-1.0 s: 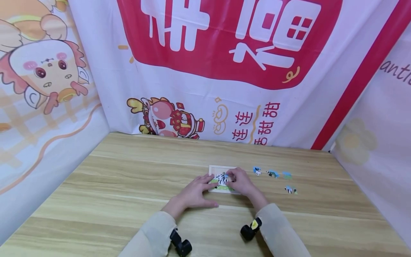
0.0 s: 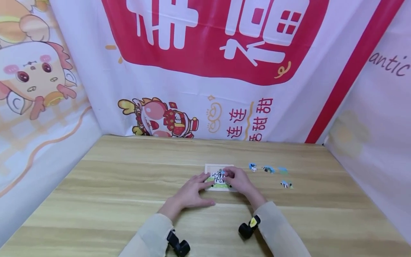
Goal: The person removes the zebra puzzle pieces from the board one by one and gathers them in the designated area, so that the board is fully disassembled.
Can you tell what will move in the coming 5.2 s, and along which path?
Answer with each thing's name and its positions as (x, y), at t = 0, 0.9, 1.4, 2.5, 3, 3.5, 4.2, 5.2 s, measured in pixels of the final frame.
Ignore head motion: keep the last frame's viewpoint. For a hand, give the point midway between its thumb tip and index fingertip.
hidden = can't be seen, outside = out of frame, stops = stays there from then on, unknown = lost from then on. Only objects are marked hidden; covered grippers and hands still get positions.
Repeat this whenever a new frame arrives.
striped zebra body puzzle piece: (219, 175) (244, 169) (266, 171) (271, 180) stops
right hand: (219, 173) (242, 168) (265, 170) (271, 179) (270, 179) (270, 179) (270, 172) (216, 171)

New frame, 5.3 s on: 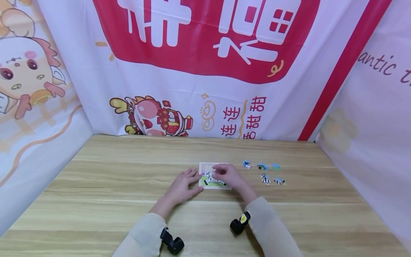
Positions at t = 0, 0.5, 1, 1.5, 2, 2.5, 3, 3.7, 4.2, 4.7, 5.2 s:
pink zebra muzzle puzzle piece: (206, 173) (206, 174) (206, 173) (207, 172) (218, 168) (237, 168) (252, 172) (252, 176) stops
right hand: (209, 172) (205, 174) (205, 174) (206, 173) (217, 168) (235, 168) (250, 171) (250, 175) (250, 175) (251, 174) (239, 172)

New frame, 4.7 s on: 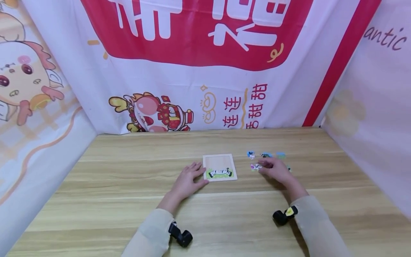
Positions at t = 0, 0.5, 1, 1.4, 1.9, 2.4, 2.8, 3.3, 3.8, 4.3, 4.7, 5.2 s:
green corner puzzle piece with hind hoof: (229, 173) (229, 173) (229, 173) (229, 173) (229, 173) (228, 172) (228, 171) (245, 166) (275, 171) (291, 177) (291, 181) (291, 183)
right hand: (255, 165) (243, 164) (229, 170) (227, 172) (226, 174) (226, 172) (227, 172) (244, 166) (273, 170) (289, 176) (290, 180) (289, 182)

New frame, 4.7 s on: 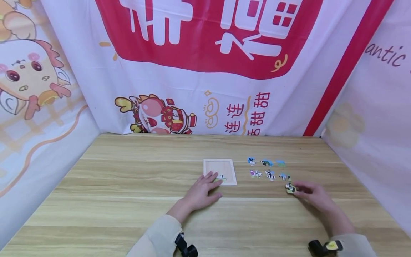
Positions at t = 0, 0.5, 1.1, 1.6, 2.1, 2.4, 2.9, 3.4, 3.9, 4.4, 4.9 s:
green edge puzzle piece with zebra belly: (222, 178) (222, 178) (222, 178) (222, 178) (222, 178) (222, 178) (218, 179) (219, 178) (218, 178) (220, 176) (246, 170)
right hand: (290, 188) (289, 190) (277, 178) (236, 172) (220, 176) (218, 179) (217, 179) (218, 179) (218, 178) (219, 176) (245, 170)

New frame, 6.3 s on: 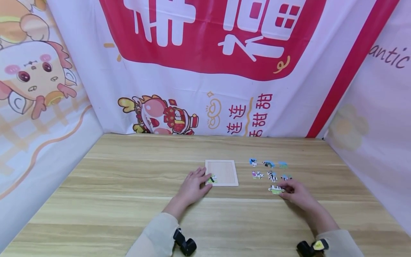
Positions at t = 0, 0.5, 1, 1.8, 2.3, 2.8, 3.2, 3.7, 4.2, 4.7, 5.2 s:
green corner puzzle piece with front hoof: (212, 179) (212, 179) (212, 179) (212, 179) (212, 179) (213, 178) (212, 178) (212, 177) (221, 171) (246, 171) (261, 180)
right hand: (274, 189) (274, 187) (265, 179) (219, 175) (212, 179) (211, 179) (211, 179) (211, 177) (219, 171) (245, 170) (260, 180)

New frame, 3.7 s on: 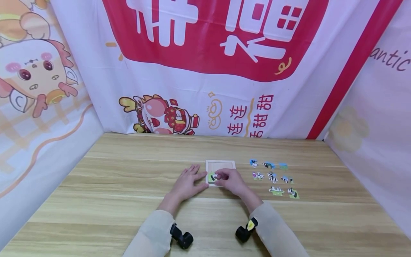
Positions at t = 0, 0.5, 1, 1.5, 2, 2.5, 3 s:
green corner puzzle piece with front hoof: (213, 178) (221, 172) (247, 172) (261, 180) (262, 186) (260, 189) hidden
right hand: (212, 177) (220, 171) (245, 171) (260, 181) (261, 186) (259, 188) unknown

